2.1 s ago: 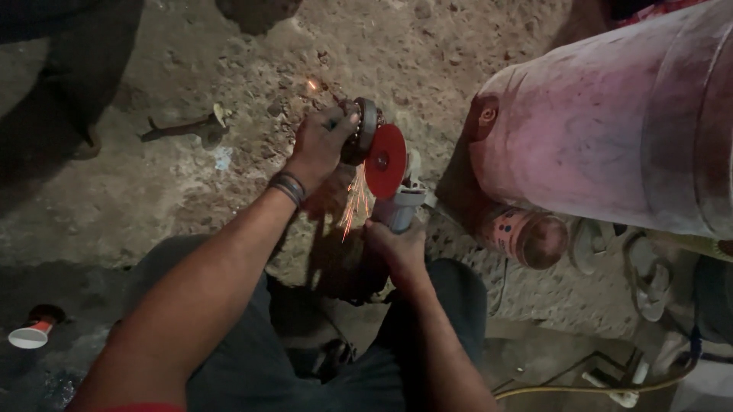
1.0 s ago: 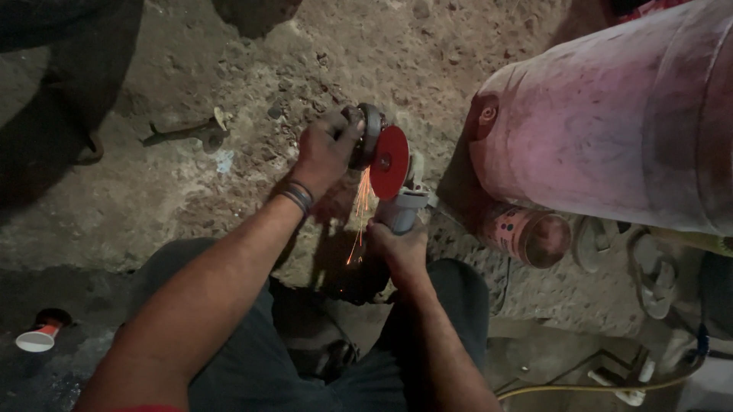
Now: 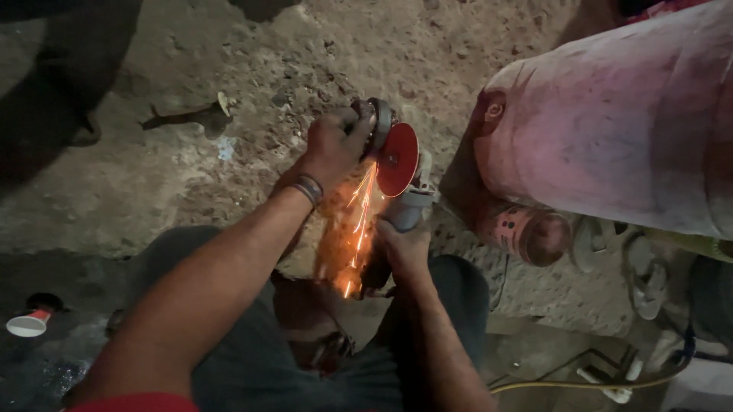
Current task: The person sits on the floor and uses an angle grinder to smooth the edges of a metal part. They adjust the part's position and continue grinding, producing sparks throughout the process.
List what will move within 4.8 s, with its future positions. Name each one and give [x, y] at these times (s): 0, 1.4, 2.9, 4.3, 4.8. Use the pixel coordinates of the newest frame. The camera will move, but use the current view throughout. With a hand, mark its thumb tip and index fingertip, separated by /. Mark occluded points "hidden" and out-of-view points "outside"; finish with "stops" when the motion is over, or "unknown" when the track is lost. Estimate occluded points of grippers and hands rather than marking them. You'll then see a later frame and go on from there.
angle grinder with red disc: [403, 191] [405, 193] [387, 201] stops
round metal part: [374, 127] [376, 128] [359, 121] [365, 121] [366, 119]
left hand: [371, 117]/[360, 130] [374, 118]/[361, 130] [349, 92]/[337, 118] [357, 92]/[347, 115] [358, 92]/[347, 116]
right hand: [377, 219]/[385, 216] [379, 222]/[388, 216] [364, 229]/[374, 223] [372, 232]/[381, 225] [371, 232]/[376, 225]

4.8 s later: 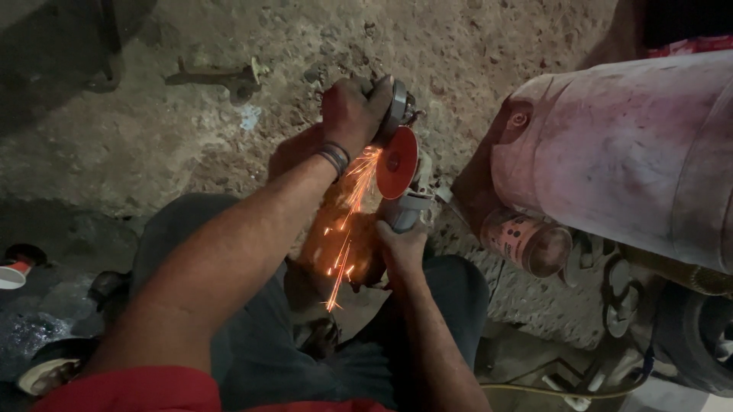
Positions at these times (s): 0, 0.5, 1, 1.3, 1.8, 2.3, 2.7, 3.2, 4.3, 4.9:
left hand: [392, 80]/[375, 103] [392, 82]/[375, 106] [393, 81]/[375, 106] [392, 81]/[376, 108] [392, 79]/[377, 107] [393, 82]/[376, 105] [392, 81]/[375, 105] [393, 82]/[377, 105] [398, 91]/[383, 109] [398, 93]/[383, 117]

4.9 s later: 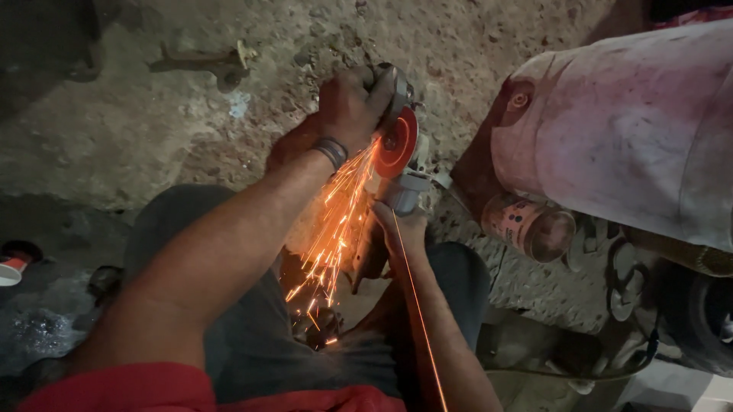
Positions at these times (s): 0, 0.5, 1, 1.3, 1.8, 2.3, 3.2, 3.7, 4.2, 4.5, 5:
left hand: [393, 74]/[378, 101] [377, 57]/[365, 84] [375, 54]/[365, 77] [376, 55]/[364, 82] [380, 55]/[368, 81] [386, 65]/[378, 86] [386, 65]/[373, 91] stops
right hand: [375, 203]/[382, 206] [375, 204]/[378, 209] [382, 204]/[383, 204] [377, 206]/[383, 204] [374, 208]/[377, 210] [379, 203]/[399, 187] [375, 203]/[379, 202] stops

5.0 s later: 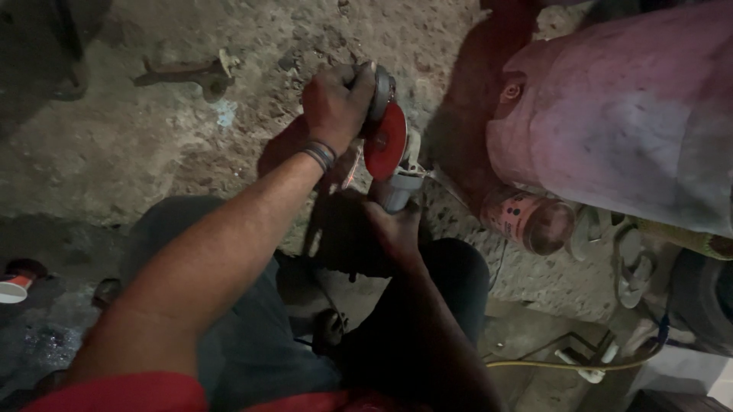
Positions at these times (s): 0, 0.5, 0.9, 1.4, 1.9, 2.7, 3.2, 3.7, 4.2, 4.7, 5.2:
angle grinder with red disc: [394, 175] [400, 174] [411, 175] [407, 176] [406, 177] [405, 178] [401, 181] [410, 180] stops
round metal part: [378, 95] [376, 97] [355, 104] [370, 100] [380, 99] [386, 98] stops
left hand: [372, 68]/[357, 93] [371, 69]/[358, 88] [340, 55]/[344, 73] [366, 70]/[361, 74] [378, 70]/[370, 81] [382, 69]/[377, 88] [382, 64]/[369, 87] [389, 71]/[374, 91] stops
right hand: [368, 202]/[374, 197] [374, 201]/[380, 195] [382, 199]/[384, 192] [376, 201]/[382, 189] [377, 202]/[384, 189] [376, 206]/[384, 194] [375, 209]/[385, 206] [378, 201]/[389, 198] [378, 203]/[387, 200] [378, 205]/[386, 202] [378, 200]/[388, 195]

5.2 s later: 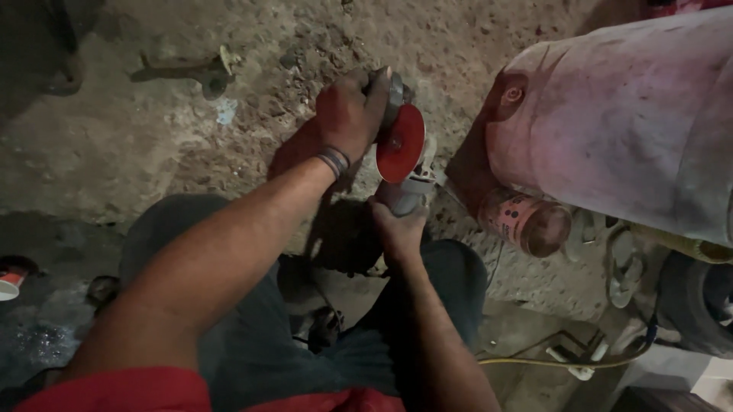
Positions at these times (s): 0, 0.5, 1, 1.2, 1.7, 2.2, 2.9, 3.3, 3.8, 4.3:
angle grinder with red disc: [404, 177] [400, 177] [411, 175] [438, 175] [417, 175] [403, 180] [396, 183] [406, 178] [405, 179] [399, 180]
round metal part: [389, 100] [390, 101] [392, 105] [386, 112] [381, 112] [380, 104] [382, 103] [389, 105] stops
right hand: [376, 199]/[385, 194] [373, 202]/[379, 199] [385, 199]/[392, 195] [400, 196]/[397, 196] [385, 197]/[389, 194] [372, 204]/[377, 200] [369, 206]/[380, 203] [373, 199]/[382, 199] [373, 200]/[381, 196] [371, 205]/[378, 201]

